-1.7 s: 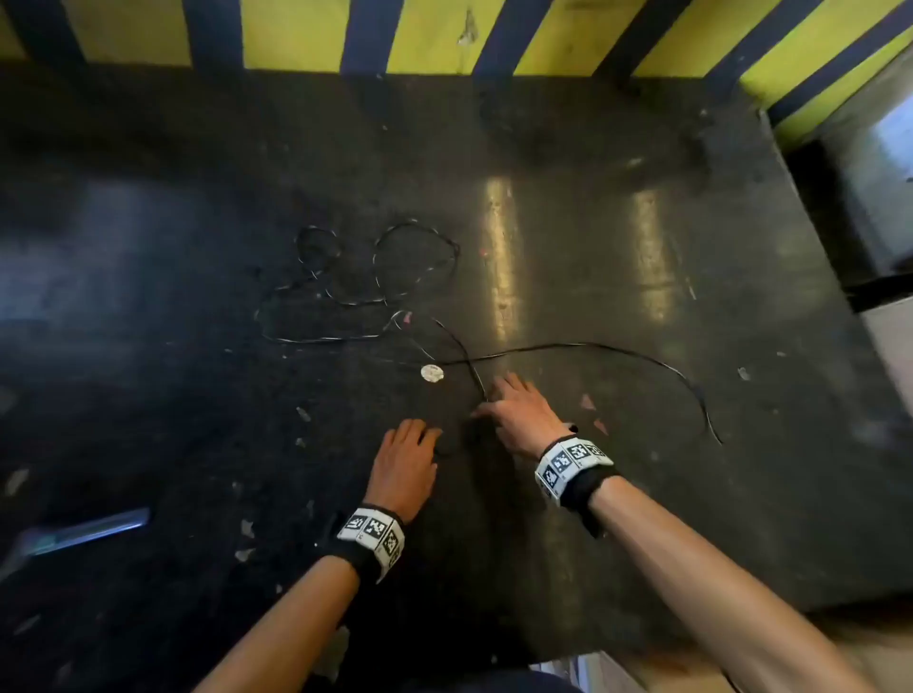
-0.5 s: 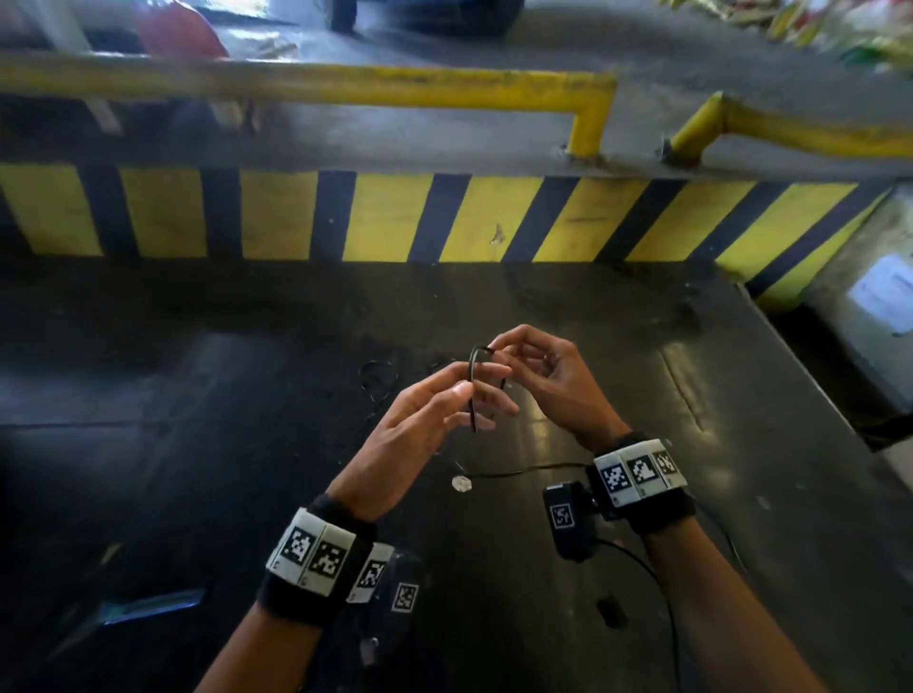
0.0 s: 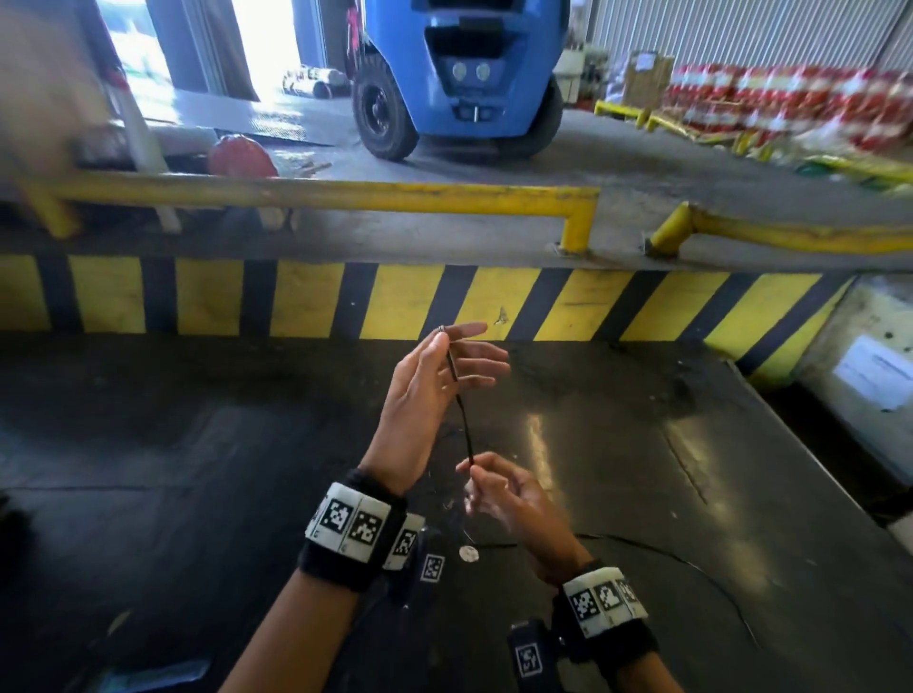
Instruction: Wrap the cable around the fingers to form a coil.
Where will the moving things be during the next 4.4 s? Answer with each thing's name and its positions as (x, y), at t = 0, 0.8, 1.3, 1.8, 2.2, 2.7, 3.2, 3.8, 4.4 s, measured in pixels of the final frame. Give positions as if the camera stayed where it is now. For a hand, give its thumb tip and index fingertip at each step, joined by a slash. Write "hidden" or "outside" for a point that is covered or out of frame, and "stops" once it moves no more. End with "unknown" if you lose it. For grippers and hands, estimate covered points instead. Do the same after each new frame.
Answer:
thin black cable: (461, 403) (489, 307) (472, 298) (454, 330) (438, 348) (431, 354) (475, 338) (506, 390) (464, 345)
left hand: (439, 339)/(479, 333) (468, 284)/(500, 296) (466, 284)/(498, 296) (445, 306)/(475, 316) (423, 312)/(473, 323) (419, 306)/(468, 336) (449, 359)/(459, 389) (488, 390)/(507, 417) (463, 268)/(483, 265)
right hand: (472, 467)/(458, 474) (525, 289)/(516, 309) (491, 227)/(493, 239) (478, 264)/(463, 269) (464, 289)/(452, 294) (438, 308)/(438, 321) (539, 243)/(540, 242) (524, 358)/(528, 368) (502, 443)/(503, 475)

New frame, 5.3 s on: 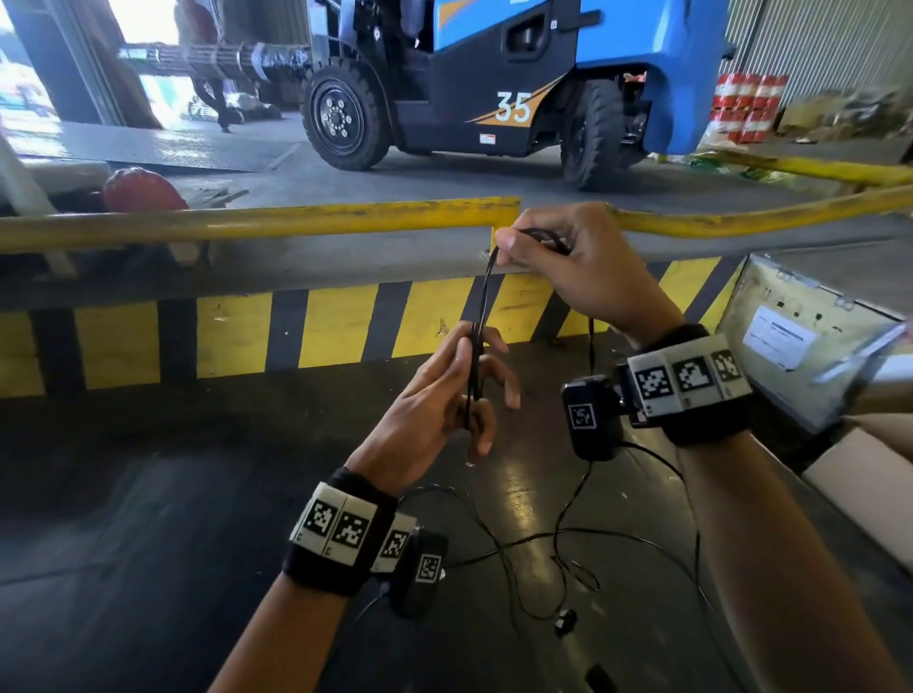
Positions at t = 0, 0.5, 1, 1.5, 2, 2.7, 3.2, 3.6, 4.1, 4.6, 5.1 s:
thin black cable: (476, 357) (412, 321) (424, 357) (332, 307) (391, 383) (334, 370) (326, 319) (320, 352) (330, 351) (340, 401) (300, 338)
left hand: (467, 343)/(506, 350) (405, 283)/(431, 273) (418, 354)/(453, 358) (325, 275)/(351, 270) (378, 366)/(415, 361) (343, 350)/(367, 349) (297, 297)/(341, 273) (325, 334)/(357, 330) (303, 333)/(344, 309) (346, 385)/(373, 378) (276, 316)/(313, 291)
right hand: (498, 229)/(499, 261) (419, 404)/(418, 450) (454, 226)/(458, 255) (374, 425)/(383, 466) (396, 296)/(402, 329) (408, 322)/(395, 351) (358, 377)/(358, 407) (355, 318)/(365, 357) (369, 392)/(370, 433) (361, 348)/(366, 375) (337, 413)/(341, 450)

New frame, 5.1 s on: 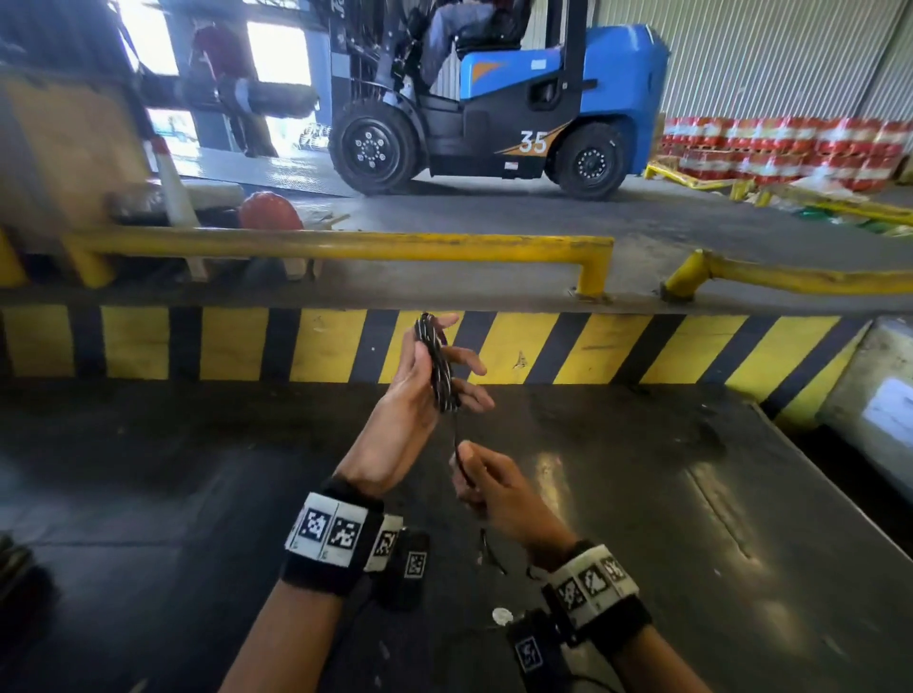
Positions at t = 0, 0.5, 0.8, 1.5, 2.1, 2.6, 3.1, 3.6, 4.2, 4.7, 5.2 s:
thin black cable: (437, 364) (468, 430) (486, 453) (435, 379) (437, 402) (479, 425) (413, 369) (470, 483) (419, 410) (482, 498) (432, 455)
left hand: (427, 344)/(456, 322) (463, 405)/(497, 409) (475, 431)/(517, 430) (423, 355)/(469, 343) (438, 382)/(466, 386) (465, 396)/(515, 400) (407, 345)/(429, 343) (463, 462)/(505, 463) (418, 389)/(442, 383) (479, 475)/(518, 479) (406, 424)/(463, 426)
right hand: (457, 441)/(456, 477) (490, 411)/(495, 424) (500, 347)/(504, 358) (442, 411)/(446, 451) (502, 373)/(511, 384) (491, 380)/(514, 439) (447, 461)/(468, 508) (481, 398)/(495, 429) (441, 514)/(452, 551) (508, 434)/(509, 433) (476, 466)/(458, 463)

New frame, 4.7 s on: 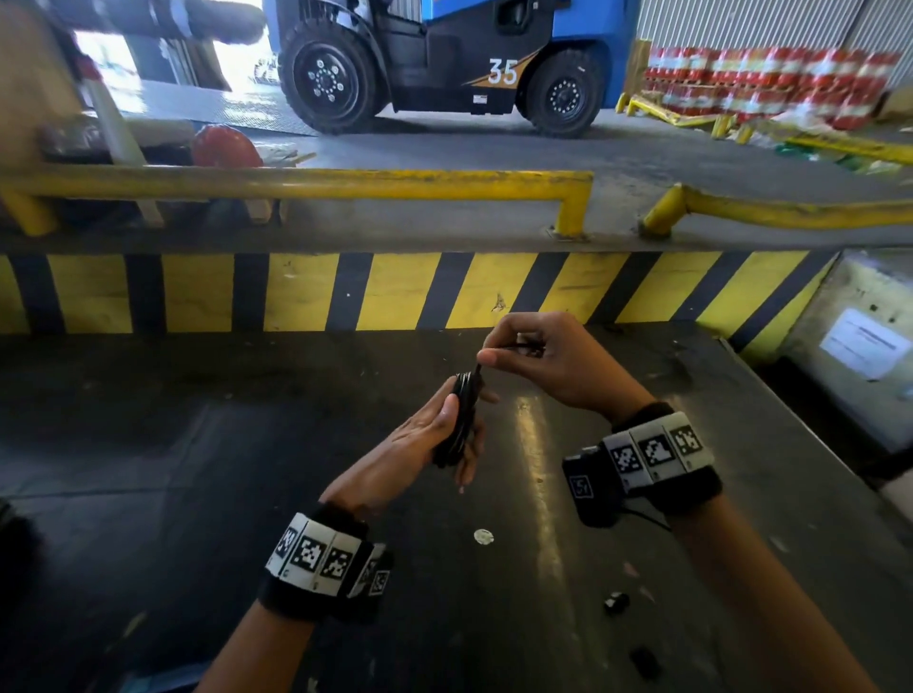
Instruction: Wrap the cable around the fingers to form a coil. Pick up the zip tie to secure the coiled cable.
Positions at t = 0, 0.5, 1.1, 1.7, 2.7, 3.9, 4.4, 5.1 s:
thin black cable: (459, 417) (408, 378) (432, 391) (509, 476) (573, 627) (548, 647) (543, 675) (542, 677)
black cable tie strap: (645, 662) (645, 662) (645, 662) (645, 662) (645, 662) (652, 656) (638, 608) (567, 628)
left hand: (455, 395)/(494, 399) (379, 347)/(437, 346) (409, 365)/(436, 391) (509, 448)/(501, 455) (567, 587)/(562, 606) (543, 612)/(540, 632) (535, 632)/(534, 654) (539, 625)/(531, 645)
right hand: (483, 355)/(484, 355) (453, 390)/(435, 387) (465, 402)/(449, 396) (524, 454)/(513, 432) (589, 607)/(580, 596) (636, 649)/(635, 638) (629, 618)/(629, 600) (551, 623)/(548, 609)

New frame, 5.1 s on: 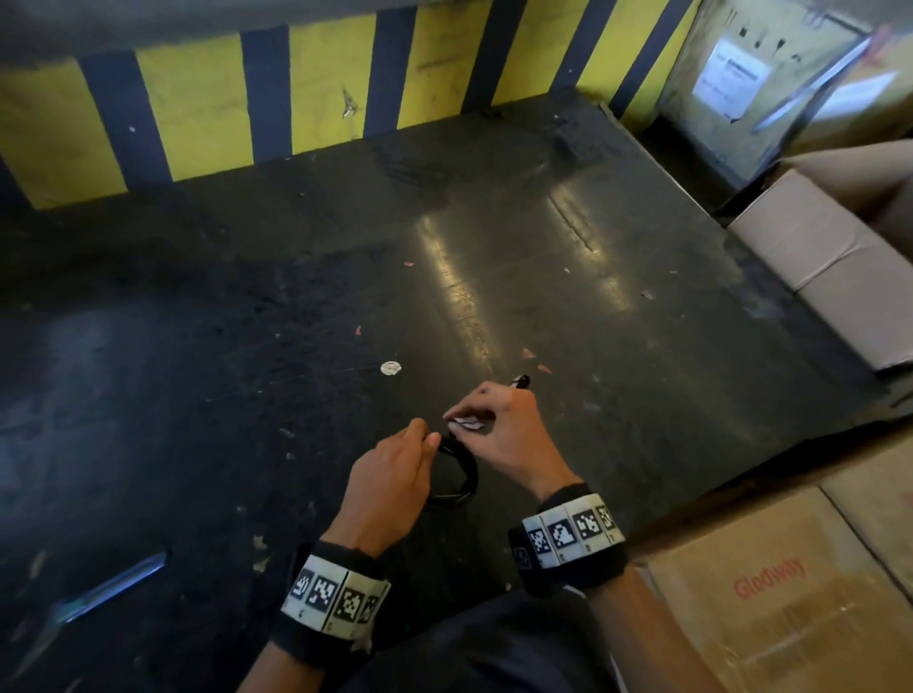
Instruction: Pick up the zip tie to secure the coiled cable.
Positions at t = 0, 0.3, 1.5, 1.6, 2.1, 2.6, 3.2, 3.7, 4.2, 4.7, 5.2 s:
thin black cable: (448, 470) (437, 431) (459, 453) (458, 455) (471, 461) (473, 452) (492, 430) (504, 427) (453, 433) (426, 427) (420, 406)
black cable tie strap: (465, 424) (439, 399) (453, 417) (463, 404) (478, 426) (485, 422) (510, 387) (504, 390) (462, 400) (427, 394) (412, 375)
black cable tie strap with white label: (521, 381) (521, 381) (521, 381) (521, 381) (521, 381) (521, 381) (521, 381) (520, 381) (520, 380) (504, 375) (499, 374)
left hand: (437, 431)/(434, 449) (413, 401)/(416, 415) (439, 407)/(439, 423) (435, 410)/(436, 425) (450, 417)/(451, 427) (454, 411)/(444, 430) (466, 391)/(465, 407) (484, 415)/(480, 414) (440, 417)/(435, 419) (411, 416)/(405, 420) (399, 401)/(394, 403)
right hand: (450, 425)/(446, 415) (438, 392)/(429, 383) (453, 407)/(452, 396) (461, 402)/(456, 396) (487, 372)/(463, 409) (478, 457)/(456, 410) (483, 397)/(496, 404) (494, 377)/(500, 398) (543, 383)/(524, 368) (504, 382)/(501, 375) (485, 371)/(502, 375)

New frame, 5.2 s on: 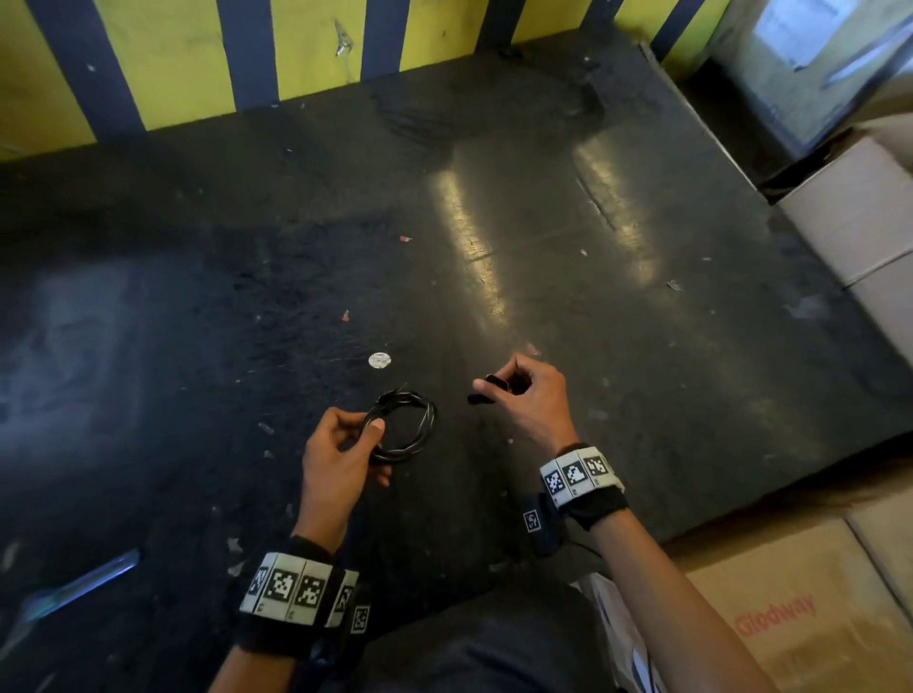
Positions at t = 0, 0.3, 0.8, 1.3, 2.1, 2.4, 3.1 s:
thin black cable: (399, 426) (396, 391) (397, 358) (393, 343) (413, 398) (420, 405) (418, 425)
black cable tie strap: (387, 402) (372, 371) (363, 349) (356, 337) hidden hidden hidden
black cable tie strap with white label: (494, 387) (492, 378) (475, 343) (429, 333) (449, 376) (448, 365) (444, 403)
left hand: (376, 421)/(371, 421) (391, 403)/(366, 388) (391, 379)/(372, 366) (418, 364)/(377, 355) (383, 369)/(367, 377) (389, 377)/(372, 383) (390, 423)/(391, 449)
right hand: (478, 384)/(497, 389) (468, 369)/(482, 366) (448, 330)/(449, 337) (438, 323)/(429, 317) (439, 418)/(420, 338) (436, 372)/(426, 346) (439, 399)/(458, 435)

